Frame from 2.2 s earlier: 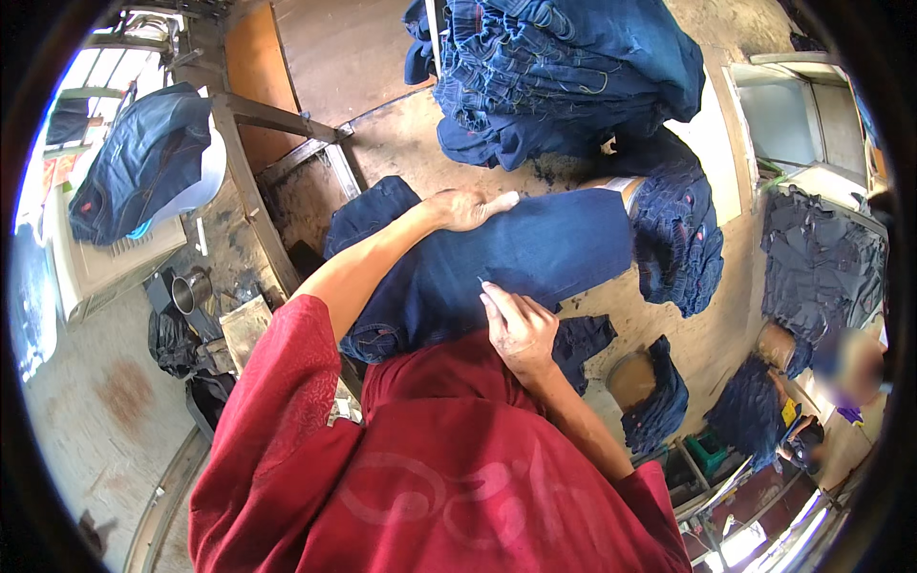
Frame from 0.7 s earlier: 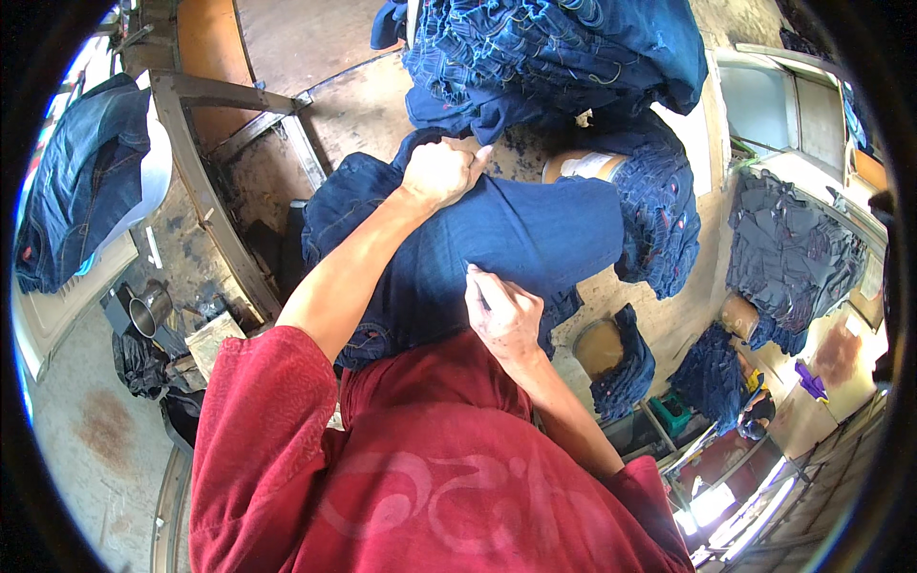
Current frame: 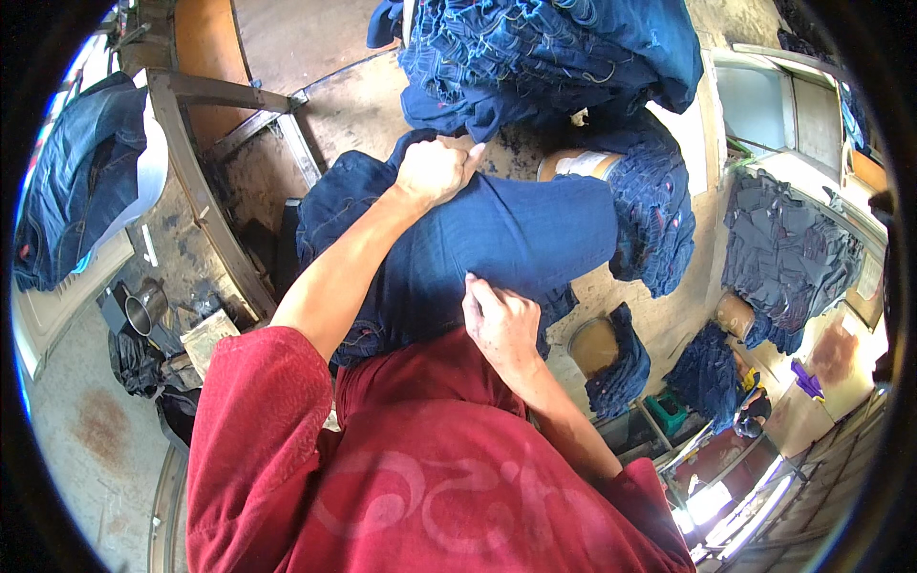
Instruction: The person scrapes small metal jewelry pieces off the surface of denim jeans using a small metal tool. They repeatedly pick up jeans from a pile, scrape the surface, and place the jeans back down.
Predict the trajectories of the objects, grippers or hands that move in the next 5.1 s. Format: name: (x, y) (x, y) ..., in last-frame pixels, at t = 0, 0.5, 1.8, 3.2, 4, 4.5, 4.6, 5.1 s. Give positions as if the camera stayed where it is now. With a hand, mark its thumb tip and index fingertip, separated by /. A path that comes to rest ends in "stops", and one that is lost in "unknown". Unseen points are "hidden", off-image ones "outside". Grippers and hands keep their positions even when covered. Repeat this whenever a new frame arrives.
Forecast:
blue denim jeans: (453, 249) (454, 245) (457, 245) (455, 234) (458, 235) (465, 231) (468, 231) (469, 224)
small metal scraping tool: (470, 278) (475, 270) (511, 259) (507, 249) (515, 266) (516, 273) (502, 301) (494, 287)
left hand: (483, 153)/(453, 170) (484, 150)/(453, 165) (435, 292)/(427, 284) (465, 281)/(462, 280) (473, 285)/(473, 289) (448, 323)/(455, 253) (451, 331)/(459, 253) (448, 330)/(449, 251)
right hand: (474, 284)/(475, 289) (473, 277)/(477, 287) (503, 258)/(511, 253) (486, 251)/(507, 264) (498, 266)/(517, 278) (517, 285)/(524, 279) (499, 308)/(508, 301) (494, 287)/(507, 284)

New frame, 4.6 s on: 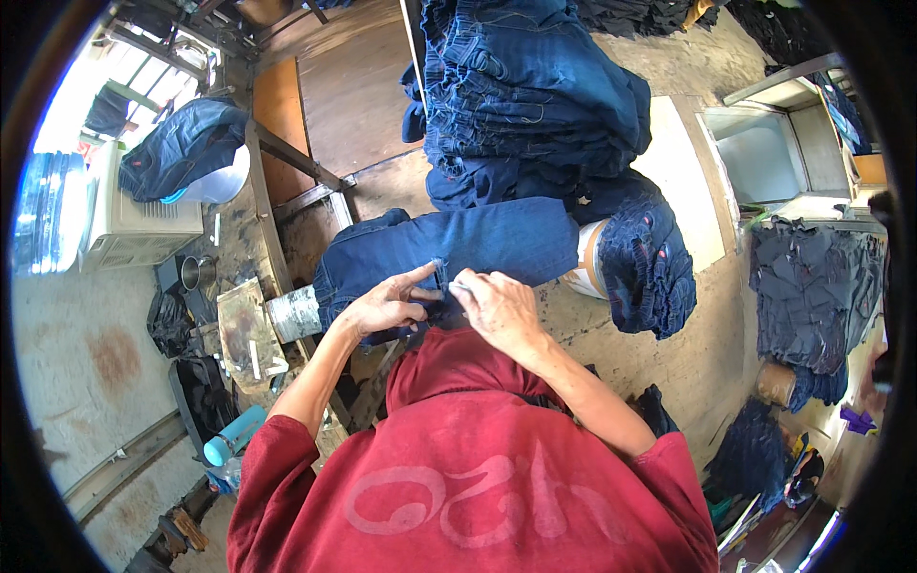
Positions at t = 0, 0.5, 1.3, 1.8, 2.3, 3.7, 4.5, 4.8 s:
blue denim jeans: (444, 246) (447, 244) (528, 254) (761, 109) (549, 60) (538, 69) stops
blue denim jeans: (648, 261) (648, 261) (648, 261) (648, 261) (648, 261) (532, 264) (481, 259) (541, 245)
small metal scraping tool: (460, 286) (456, 278) (700, 263) (702, 240) (703, 218) (495, 332) (667, 261) (741, 239)
left hand: (421, 318)/(436, 262) (420, 319)/(431, 263) (425, 272)/(427, 260) outside (509, 56)/(505, 24) (426, 244)/(443, 250) (532, 287)/(542, 245) (576, 290)/(587, 238)
right hand: (456, 290)/(467, 289) (454, 275)/(469, 279) (690, 243)/(689, 251) unknown

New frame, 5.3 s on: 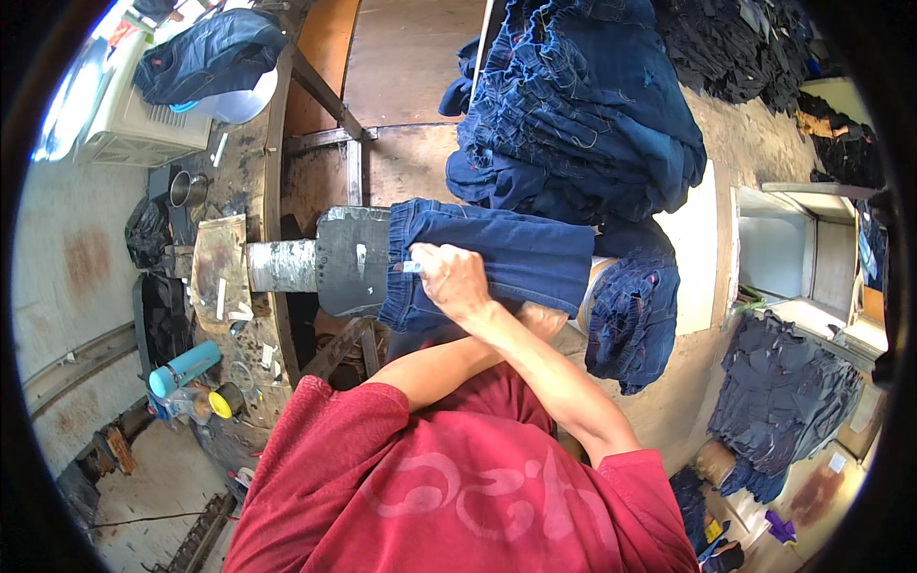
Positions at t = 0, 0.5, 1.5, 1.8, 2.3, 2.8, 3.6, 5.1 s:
blue denim jeans: (494, 265) (495, 272) (444, 292) (448, 297) (447, 296) (449, 296) (449, 298) (446, 281)
small metal scraping tool: (411, 266) (731, 290) (500, 245) (497, 292) (499, 267) (500, 267) (505, 261) (427, 248)
left hand: (560, 333)/(574, 300) (444, 273)/(442, 219) (508, 228)/(487, 220) (510, 229)/(486, 220) (509, 231)/(490, 221) (510, 230)/(489, 221) (510, 230)/(491, 222) (426, 230)/(434, 205)
right hand: (425, 267)/(419, 258) (706, 268)/(721, 269) (495, 258)/(498, 251) (495, 299)/(502, 284) (495, 280)/(500, 268) (500, 283)/(502, 273) (504, 271)/(504, 272) (427, 262)/(431, 249)

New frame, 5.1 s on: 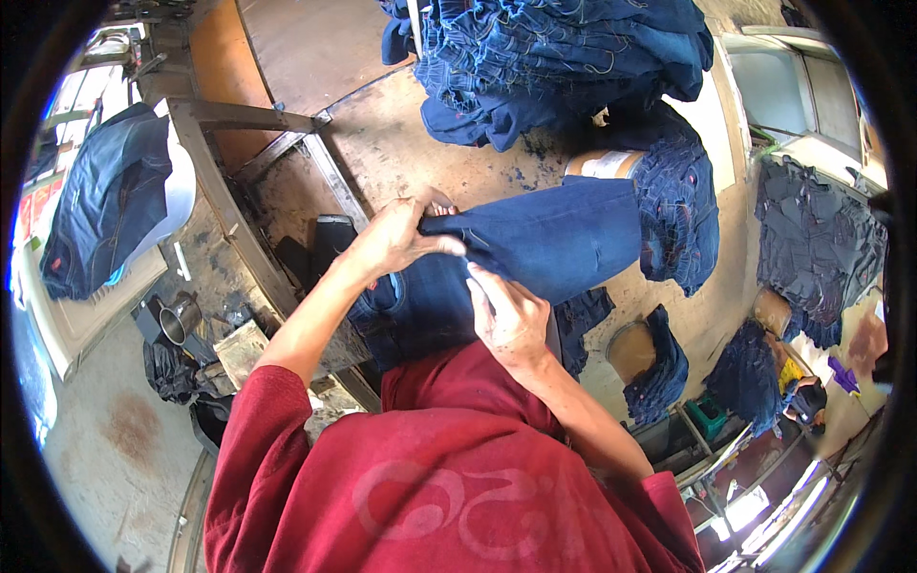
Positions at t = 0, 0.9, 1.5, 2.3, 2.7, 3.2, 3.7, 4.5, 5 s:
small metal scraping tool: (473, 269) (466, 266) (465, 255) (468, 255) (471, 261) (475, 278) (474, 269) (480, 278) (557, 267)
left hand: (458, 242)/(453, 208) (443, 237)/(444, 217) (447, 237)/(449, 215) (449, 236)/(448, 215) (446, 235)/(447, 215) (447, 230)/(447, 213) (450, 230)/(443, 218) (450, 226)/(447, 209) (395, 330)/(361, 318)
right hand: (478, 284)/(477, 270) (465, 275)/(465, 267) (467, 272)/(467, 262) (469, 269)/(469, 261) (475, 275)/(474, 266) (474, 288)/(473, 277) (475, 287)/(475, 275) (483, 287)/(484, 281) (553, 278)/(555, 267)

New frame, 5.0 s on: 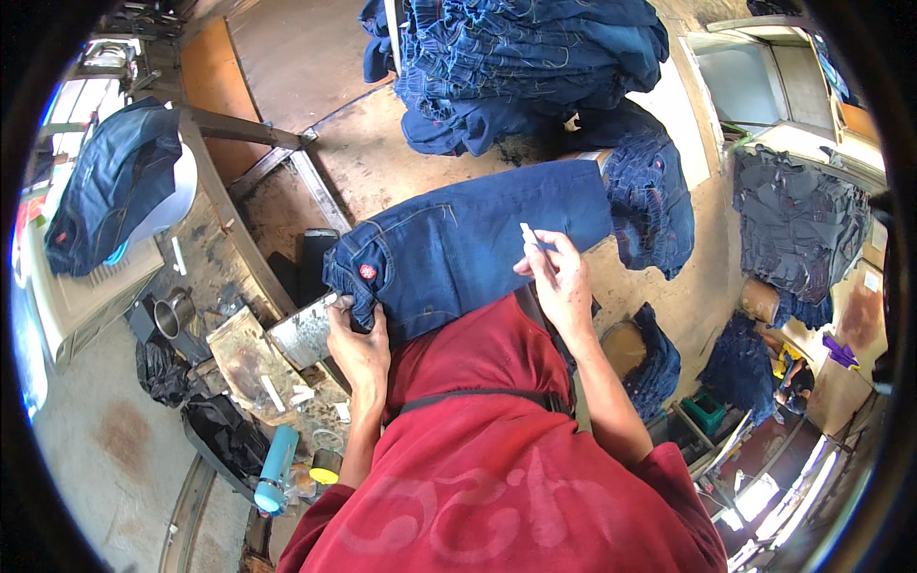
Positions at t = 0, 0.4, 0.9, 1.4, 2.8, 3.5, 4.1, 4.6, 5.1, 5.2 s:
small metal scraping tool: (532, 239) (550, 268) (528, 292) (486, 314) (475, 288) (465, 298) (467, 303) (480, 303) (474, 301) (475, 289)
left hand: (383, 313)/(350, 303) (383, 320)/(421, 291) (428, 333)/(440, 291) (418, 340)/(429, 310) (421, 349)/(428, 306) (423, 357)/(426, 296) stops
right hand: (528, 249)/(529, 240) (547, 270)/(543, 262) (537, 297)/(534, 290) (493, 312)/(505, 316) (480, 301)/(488, 293) (472, 304)/(476, 289) (470, 303)/(476, 288) (481, 299)/(484, 284) stops

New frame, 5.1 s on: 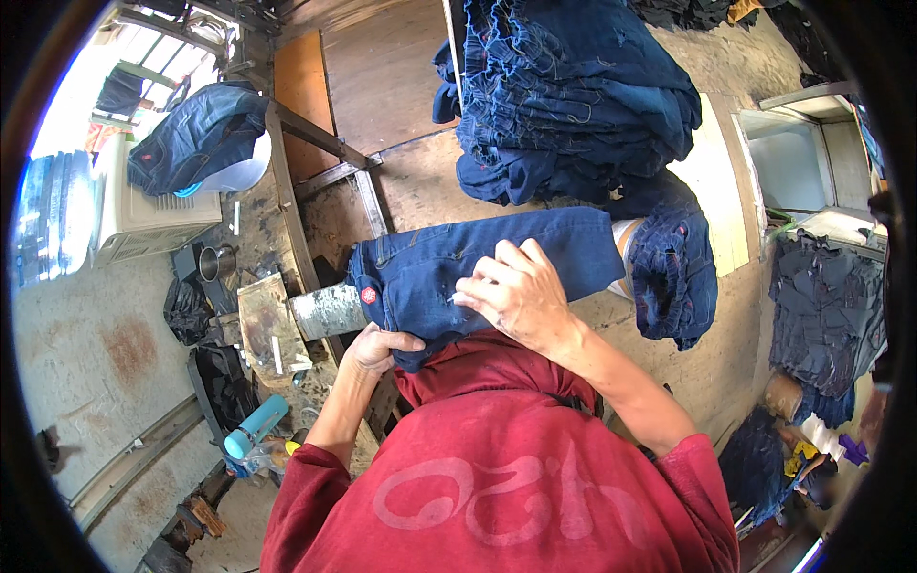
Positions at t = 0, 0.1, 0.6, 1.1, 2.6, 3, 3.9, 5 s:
blue denim jeans: (473, 272) (473, 272) (477, 273) (491, 269) (493, 270) (489, 269) (581, 254) (477, 270)
small metal scraping tool: (458, 298) (460, 286) (584, 235) (588, 272) (584, 282) (621, 286) (679, 294) (541, 304)
left hand: (415, 349)/(429, 301) (415, 349)/(428, 302) (354, 275)/(327, 275) (498, 277)/(493, 274) (546, 285)/(544, 290) (380, 268)/(371, 252) (579, 286)/(579, 279) (373, 248)/(347, 220)
right hand: (463, 298)/(469, 286) (462, 296)/(468, 284) (564, 240)/(575, 232) (586, 271)/(585, 262) (571, 277)/(579, 291) (608, 271)/(606, 284) (666, 270)/(662, 290) (531, 306)/(537, 297)

